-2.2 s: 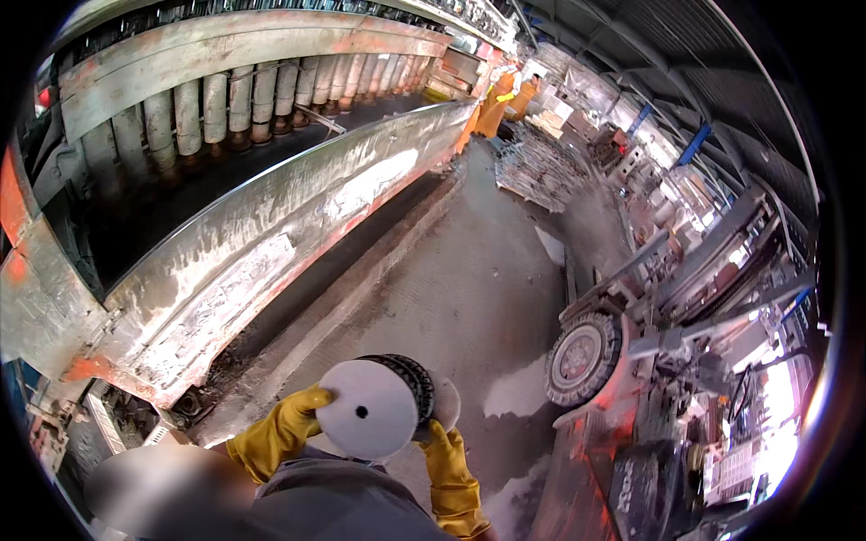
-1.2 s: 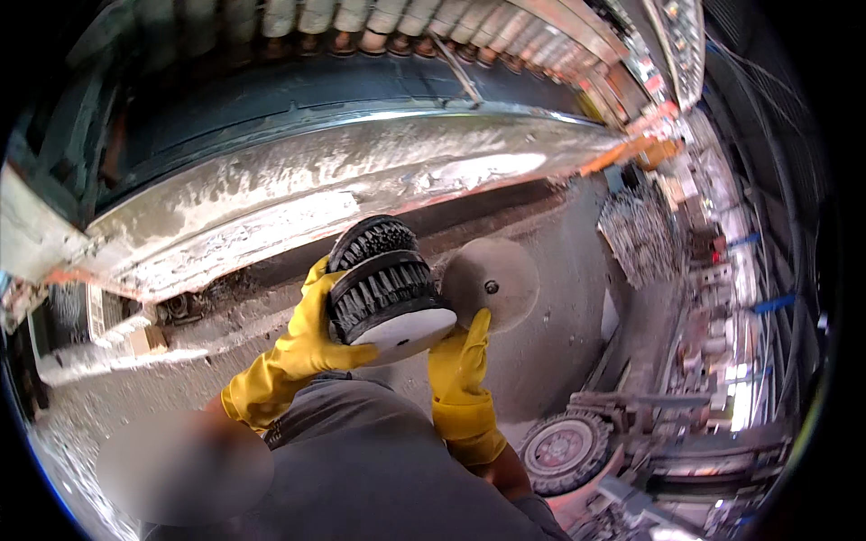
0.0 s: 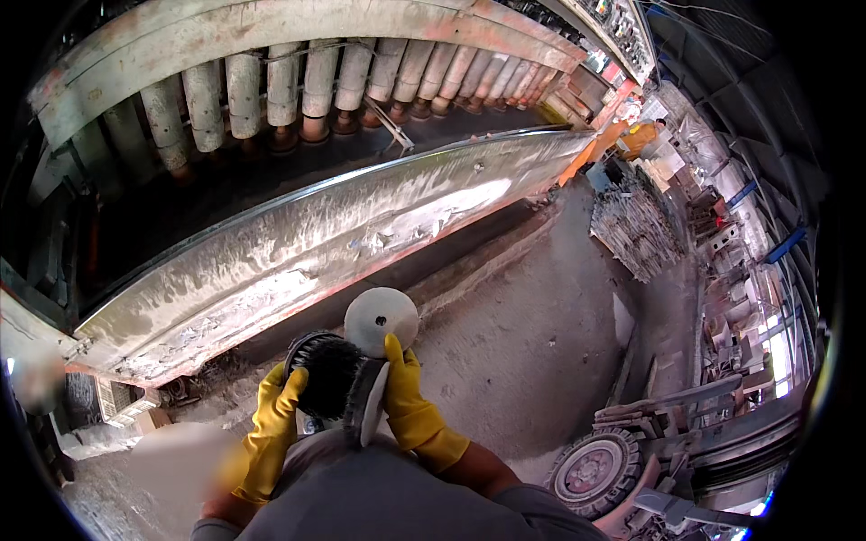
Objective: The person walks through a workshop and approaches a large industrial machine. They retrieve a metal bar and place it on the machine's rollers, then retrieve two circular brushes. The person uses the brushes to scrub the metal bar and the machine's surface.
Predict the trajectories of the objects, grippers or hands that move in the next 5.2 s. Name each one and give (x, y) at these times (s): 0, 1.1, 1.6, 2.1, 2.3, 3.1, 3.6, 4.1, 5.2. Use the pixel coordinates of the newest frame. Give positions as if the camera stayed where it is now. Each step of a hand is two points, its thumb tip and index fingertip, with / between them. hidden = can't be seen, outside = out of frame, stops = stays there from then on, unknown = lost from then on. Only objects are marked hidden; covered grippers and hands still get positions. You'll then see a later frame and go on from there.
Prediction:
round black bristle brush: (311, 368) (276, 380) hidden hidden hidden hidden (231, 310) (213, 316) (109, 253)
round black bristle brush: (329, 376) (297, 385) (299, 389) hidden hidden hidden hidden hidden (128, 257)
white-backed round black brush: (365, 402) (410, 360) (330, 379) (320, 384) (318, 378) (299, 355) (231, 323) (206, 327) (276, 147)
white-backed round grey brush: (382, 322) (352, 265) (339, 286) (401, 297) (361, 349) (327, 381) (249, 353) (219, 356) (286, 166)
left hand: (301, 370)/(312, 363) (256, 385)/(278, 370) (282, 385)/(294, 379) (278, 386)/(299, 374) (282, 385)/(304, 376) (275, 376)/(292, 370) (209, 336)/(223, 331) (196, 351)/(208, 337) (116, 261)/(105, 269)
right hand: (391, 338)/(378, 333) (384, 286)/(327, 305) (355, 303)/(347, 299) (416, 317)/(400, 302) (380, 372)/(373, 334) (336, 390)/(329, 353) (239, 361)/(248, 303) (211, 352)/(220, 304) (289, 169)/(306, 129)

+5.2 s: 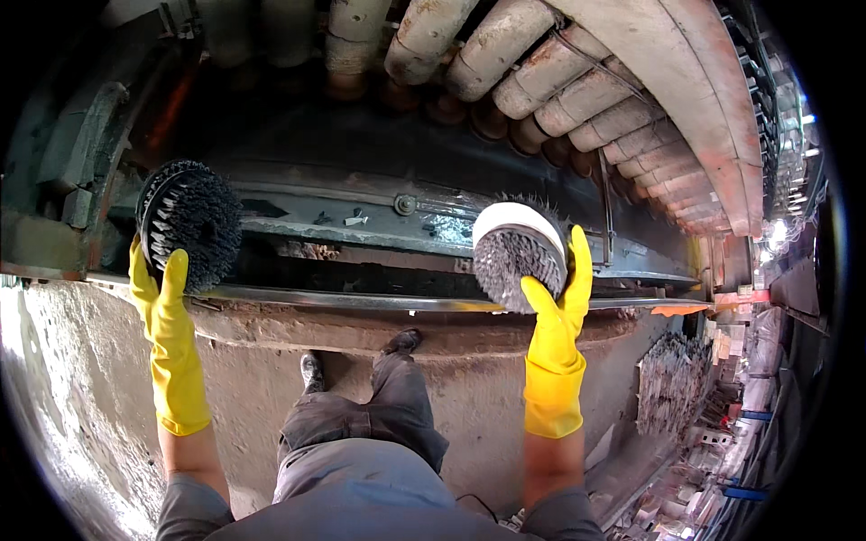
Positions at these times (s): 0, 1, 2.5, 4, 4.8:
round black bristle brush: (165, 211) (185, 163) (198, 115) (384, 185) (386, 221)
round black bristle brush: (198, 230) (212, 188) (223, 140) (371, 220) (386, 234)
white-backed round black brush: (522, 219) (453, 206) (458, 192) (436, 222) (433, 234)
white-backed round grey brush: (518, 264) (453, 219) (456, 202) (437, 236) (433, 251)
left hand: (171, 253)/(154, 221) (202, 214)/(172, 184) (215, 172)/(185, 141) (349, 241)/(373, 206) (388, 234)/(389, 216)
right hand: (522, 282)/(574, 234) (477, 216)/(462, 170) (471, 192)/(464, 157) (456, 237)/(460, 210) (454, 254)/(456, 228)

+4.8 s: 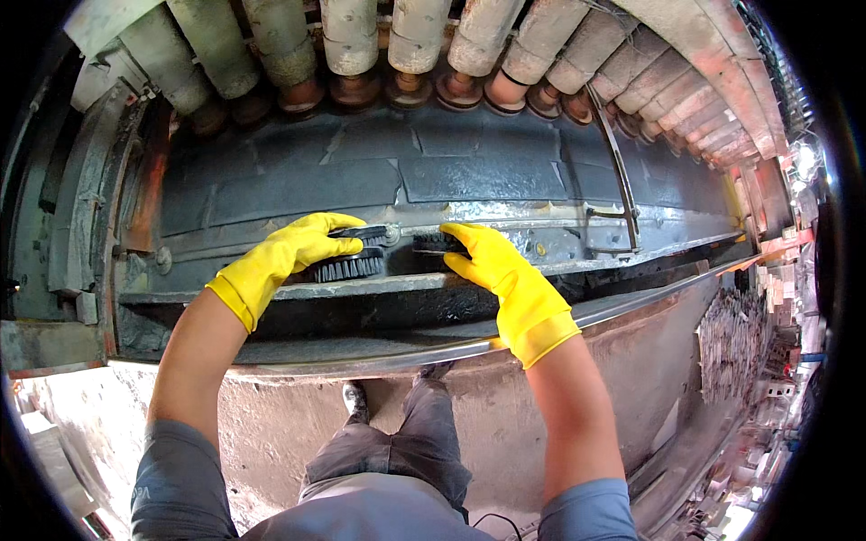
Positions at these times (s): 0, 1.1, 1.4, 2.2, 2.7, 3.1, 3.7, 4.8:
round black bristle brush: (355, 235) (342, 185) (320, 167) (295, 192) (294, 193) (292, 194) (290, 195) (286, 241)
round black bristle brush: (346, 265) (346, 265) (346, 265) (346, 265) (379, 214) (381, 235) stops
white-backed round black brush: (438, 241) (444, 230) (443, 228) (445, 220) (440, 215) (448, 218) stops
white-backed round grey brush: (438, 258) (443, 247) (443, 246) (443, 236) (438, 230) (449, 235) stops
left hand: (362, 249)/(365, 230) (335, 188)/(338, 177) (308, 168)/(312, 159) (294, 209)/(296, 183) (352, 190)/(357, 157) (334, 170)/(341, 134) (205, 259)/(196, 219) (254, 248)/(280, 237)
right hand: (448, 256)/(444, 226) (446, 232)/(441, 203) (448, 226)/(443, 197) (440, 194)/(436, 163) (431, 174)/(429, 147) (425, 160)/(431, 130) (441, 167)/(452, 140) (540, 239)/(555, 220)

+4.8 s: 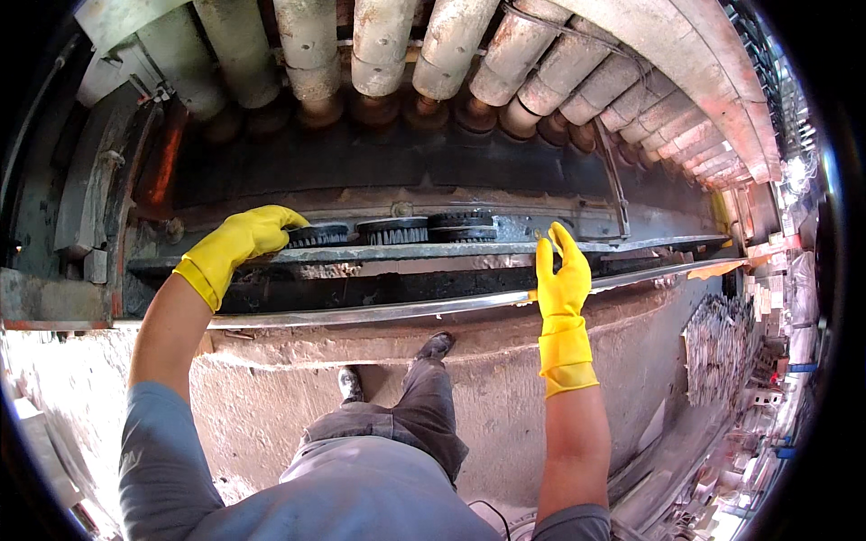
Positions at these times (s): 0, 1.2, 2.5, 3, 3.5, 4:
round black bristle brush: (315, 235) (333, 261) (333, 261) hidden hidden hidden
left hand: (283, 241)/(307, 231) (349, 343)/(352, 301) (331, 449)/(305, 427) (366, 536)/(358, 531) (246, 488)/(242, 480) (255, 511)/(262, 513)
right hand: (542, 243)/(555, 227) (532, 256)/(548, 242) (514, 266)/(522, 266) (535, 256)/(541, 247) (251, 294)/(254, 264) (257, 283)/(247, 260)

